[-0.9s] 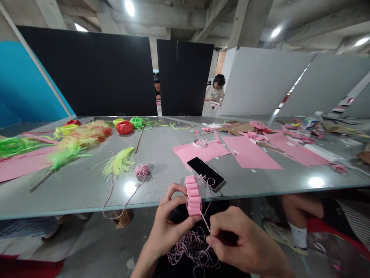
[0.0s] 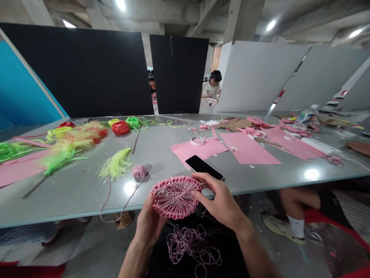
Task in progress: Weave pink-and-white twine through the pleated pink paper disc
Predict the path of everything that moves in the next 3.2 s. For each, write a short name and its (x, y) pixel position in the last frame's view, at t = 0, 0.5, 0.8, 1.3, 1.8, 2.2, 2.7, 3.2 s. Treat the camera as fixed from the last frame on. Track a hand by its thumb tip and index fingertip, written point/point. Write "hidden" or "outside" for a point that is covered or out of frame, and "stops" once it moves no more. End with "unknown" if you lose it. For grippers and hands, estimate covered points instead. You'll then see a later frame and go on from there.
pleated pink paper disc: (176, 198) (164, 190) (162, 189) (163, 188) (164, 189) stops
black-screen smartphone: (204, 168) (202, 170) (201, 170) (217, 160) stops
left hand: (152, 190)/(164, 185) (139, 189)/(151, 181) (133, 191)/(148, 182) (137, 188)/(150, 180) (132, 193)/(147, 182) (135, 196)/(148, 183) stops
right hand: (192, 189)/(189, 175) (210, 171)/(210, 161) (196, 173)/(203, 158) (211, 163)/(219, 151) (205, 174)/(206, 176) (208, 177)/(204, 179) (217, 179)/(211, 182) (232, 197)/(226, 201)

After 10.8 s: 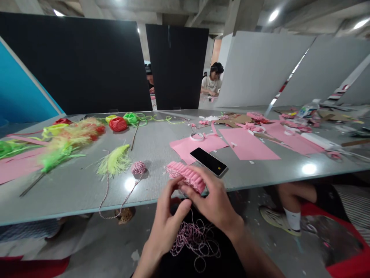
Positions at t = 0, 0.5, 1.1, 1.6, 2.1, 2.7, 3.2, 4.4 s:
pleated pink paper disc: (186, 178) (174, 179) (176, 179) (176, 180) (175, 180) (177, 181) (176, 182) (184, 184)
loose length of pink-and-white twine: (194, 239) (191, 239) (192, 238) (189, 237) (190, 235) (190, 235) (189, 235) (193, 230)
left hand: (184, 197)/(182, 179) (178, 193)/(173, 184) (182, 198)/(177, 186) (181, 197)/(176, 186) (180, 198)/(174, 187) (182, 200)/(176, 188) (180, 199)/(174, 188) (189, 206)/(181, 190)
right hand: (188, 184)/(187, 166) (186, 192)/(184, 186) (183, 191)/(181, 194) (196, 186)/(192, 179) (237, 171)/(235, 169) (234, 174)/(232, 171) (233, 174)/(232, 177) (227, 179)/(224, 180)

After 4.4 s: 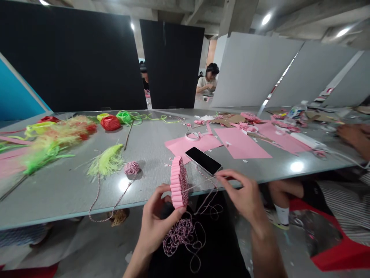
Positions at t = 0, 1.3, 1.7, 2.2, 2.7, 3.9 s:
left hand: (183, 205)/(176, 190) (180, 210)/(173, 193) (184, 210)/(178, 192) (179, 206)/(172, 192) (181, 210)/(175, 195) (184, 213)/(178, 197)
right hand: (222, 177)/(218, 178) (208, 186)/(205, 188) (197, 196)/(194, 190) (232, 174)/(231, 173) (225, 176)/(223, 179) (204, 190)/(200, 193)

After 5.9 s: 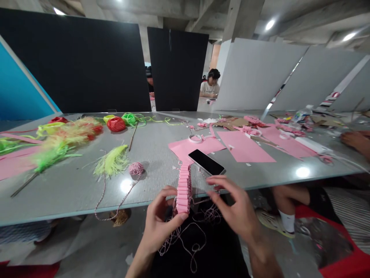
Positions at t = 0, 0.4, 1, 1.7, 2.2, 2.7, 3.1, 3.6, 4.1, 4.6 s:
loose length of pink-and-white twine: (193, 230) (199, 222) (203, 216) (205, 215) (206, 215) (205, 215) (201, 219) (199, 222) (199, 220) (208, 214)
right hand: (211, 189)/(207, 184) (229, 176)/(226, 178) (223, 177)/(221, 179) (236, 179)/(235, 170) (232, 177)/(230, 178) (219, 180)/(217, 182) (203, 193)/(199, 196) (199, 197)/(195, 201) (201, 196)/(197, 200) (208, 193)/(205, 196)

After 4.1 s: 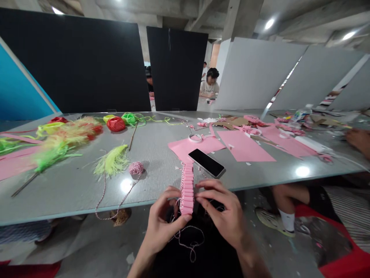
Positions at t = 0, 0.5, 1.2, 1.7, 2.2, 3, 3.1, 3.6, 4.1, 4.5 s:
pleated pink paper disc: (187, 190) (183, 188) (184, 190) (186, 191) (192, 192) (193, 189) (197, 191) (194, 190) (187, 189) (199, 193)
loose length of pink-and-white twine: (200, 219) (209, 214) (210, 213) (211, 213) (213, 212) (224, 209) (224, 205) (225, 208) (222, 207) (212, 209)
left hand: (190, 215)/(184, 198) (184, 212)/(179, 196) (186, 212)/(181, 196) (188, 212)/(182, 197) (192, 216)/(188, 199) (195, 209)/(191, 197) (197, 210)/(193, 197) (195, 210)/(189, 196) (185, 205)/(181, 192) (198, 212)/(195, 199)
right hand: (201, 196)/(197, 200) (209, 192)/(206, 195) (213, 185)/(212, 180) (214, 185)/(214, 179) (207, 195)/(206, 187) (213, 194)/(212, 189) (208, 201)/(207, 193) (218, 196)/(217, 186) (232, 186)/(228, 188) (210, 199)/(208, 201)

